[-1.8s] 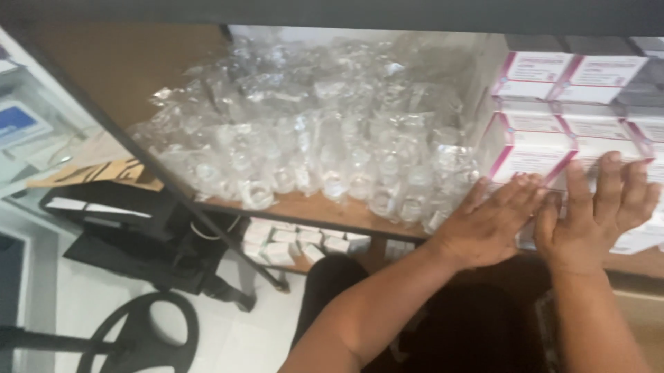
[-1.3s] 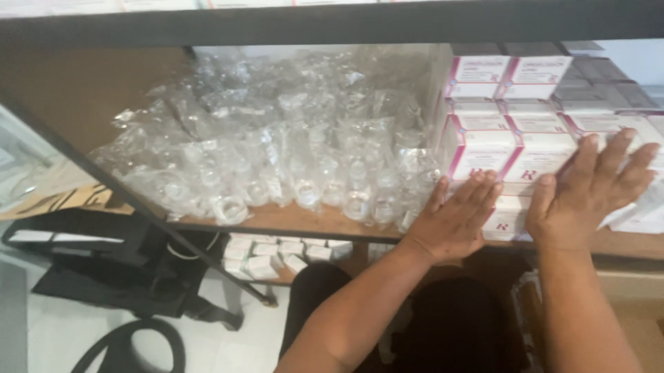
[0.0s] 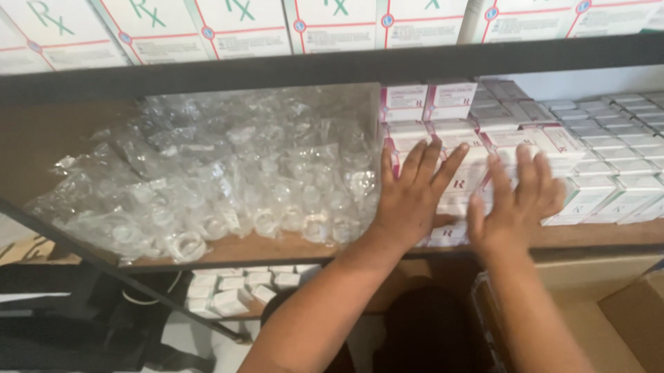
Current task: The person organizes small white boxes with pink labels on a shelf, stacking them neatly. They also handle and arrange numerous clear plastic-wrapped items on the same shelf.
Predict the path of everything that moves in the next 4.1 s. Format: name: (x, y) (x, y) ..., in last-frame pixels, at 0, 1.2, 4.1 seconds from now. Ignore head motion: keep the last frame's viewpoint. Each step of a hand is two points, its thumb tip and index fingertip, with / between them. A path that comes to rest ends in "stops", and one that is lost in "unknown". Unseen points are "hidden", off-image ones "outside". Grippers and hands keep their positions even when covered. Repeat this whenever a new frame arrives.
left hand: (455, 219)/(463, 146) (426, 185)/(415, 137) (399, 249)/(390, 210)
right hand: (476, 191)/(492, 159) (456, 121)/(450, 88) (411, 225)/(418, 197)

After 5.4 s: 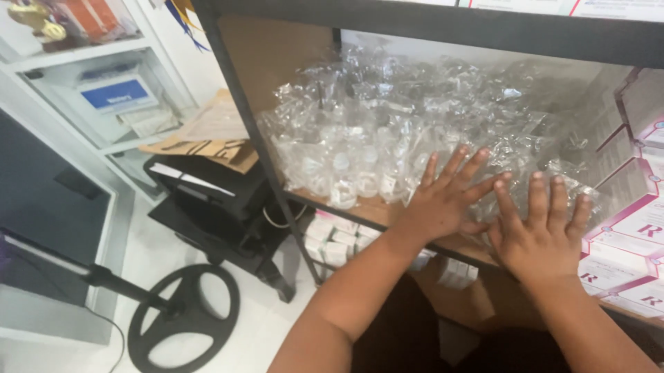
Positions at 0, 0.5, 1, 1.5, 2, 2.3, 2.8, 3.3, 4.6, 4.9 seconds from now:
left hand: (489, 228)/(510, 177) (492, 222)/(512, 173) (357, 188)/(317, 169) (369, 177)/(354, 129) (377, 176)/(370, 138) (387, 173)/(374, 124) (424, 232)/(431, 175) (430, 215)/(448, 163) (477, 201)/(480, 153) (475, 164)/(473, 131)
right hand: (493, 221)/(500, 183) (499, 213)/(496, 179) (387, 204)/(356, 185) (382, 197)/(363, 159) (393, 202)/(372, 159) (391, 201)/(378, 157) (429, 230)/(432, 185) (433, 224)/(427, 183) (551, 213)/(568, 179) (496, 191)/(524, 144)

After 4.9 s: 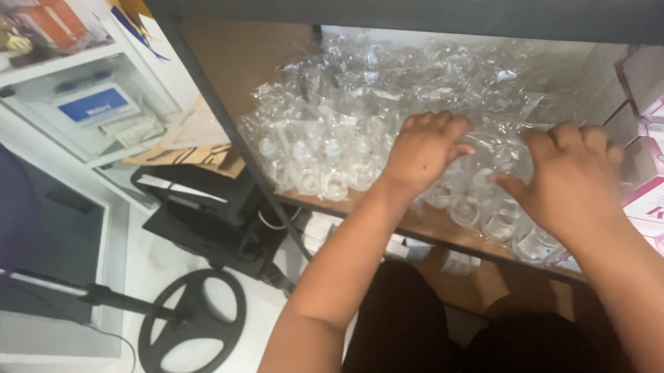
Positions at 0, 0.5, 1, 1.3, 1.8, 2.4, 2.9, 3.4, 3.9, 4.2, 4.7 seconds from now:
left hand: (475, 157)/(471, 123) (464, 141)/(457, 129) (437, 216)/(411, 152) (439, 210)/(411, 145) (439, 208)/(400, 144) (439, 210)/(407, 143) (441, 208)/(410, 141) (442, 206)/(410, 142) (442, 208)/(413, 152) (439, 190)/(401, 146) (419, 186)/(405, 173)
right hand: (498, 184)/(526, 134) (516, 169)/(539, 130) (449, 158)/(460, 141) (441, 141)/(461, 112) (431, 123)/(438, 121) (409, 117)/(405, 104) (427, 111)/(435, 102) (407, 108)/(405, 105) (376, 118)/(382, 111) (380, 118)/(381, 112) (418, 196)/(430, 207)

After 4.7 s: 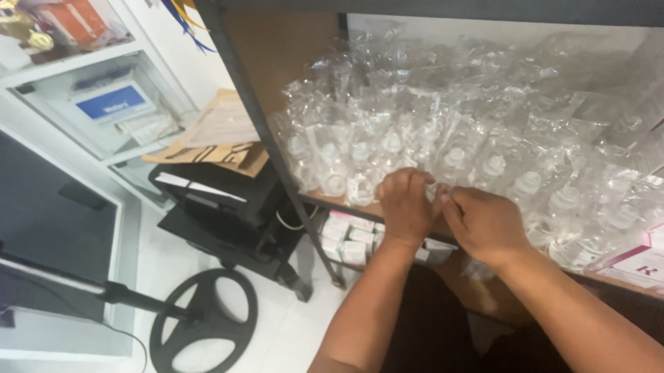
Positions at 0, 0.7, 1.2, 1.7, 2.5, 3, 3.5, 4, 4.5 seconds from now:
bunch of clear plastic-wrapped bottles: (451, 150) (441, 149) (430, 152) (441, 150) (443, 156) (442, 151) (450, 146) (460, 149) (452, 152)
left hand: (442, 187)/(427, 174) (409, 203)/(396, 208) (351, 196)/(326, 194) (333, 182)/(310, 191) (395, 204)/(388, 190) (451, 223)/(440, 221) (484, 232)/(470, 229) (527, 254)/(530, 242) (425, 207)/(421, 206)
right hand: (443, 199)/(455, 210) (432, 141)/(435, 120) (381, 200)/(376, 186) (383, 208)/(354, 183) (436, 224)/(431, 208) (459, 231)/(464, 224) (495, 267)/(497, 256) (567, 275)/(575, 270) (488, 272)/(503, 264)

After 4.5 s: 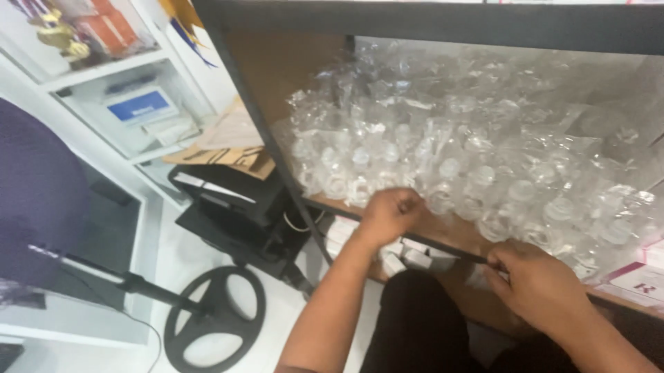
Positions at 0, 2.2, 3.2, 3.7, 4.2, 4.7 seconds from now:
bunch of clear plastic-wrapped bottles: (448, 155) (453, 159) (434, 162) (437, 160) (441, 168) (438, 169)
left hand: (421, 207)/(418, 207) (406, 201)/(379, 177) (366, 174)/(318, 148) (384, 196)/(334, 169) (418, 201)/(410, 198) (415, 198)/(403, 206)
right hand: (478, 271)/(493, 263) (604, 273)/(598, 253) (414, 221)/(390, 199) (425, 235)/(425, 234) (429, 233)/(429, 221) (428, 235)/(431, 223)

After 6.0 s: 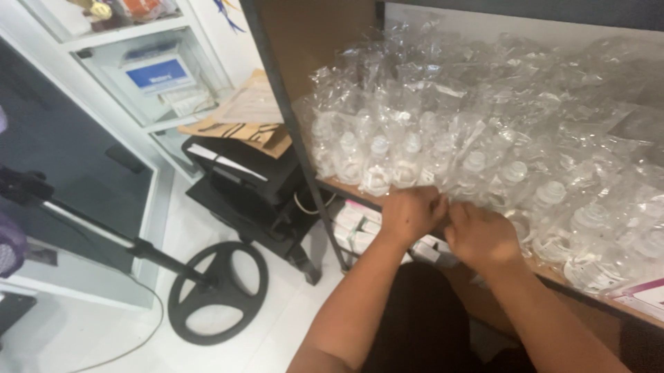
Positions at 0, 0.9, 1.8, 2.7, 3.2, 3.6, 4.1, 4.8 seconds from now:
left hand: (447, 197)/(430, 205) (451, 206)/(438, 209) (457, 207)/(438, 211) (445, 205)/(438, 207) (450, 205)/(437, 205) (443, 199)/(432, 203) (446, 203)/(435, 195) (450, 208)/(441, 180)
right hand: (453, 227)/(460, 215) (494, 244)/(500, 234) (539, 250)/(560, 259) (450, 202)/(469, 146) (439, 174)/(454, 120) (445, 162)/(451, 120) (430, 170)/(423, 130) (376, 175)/(363, 150)

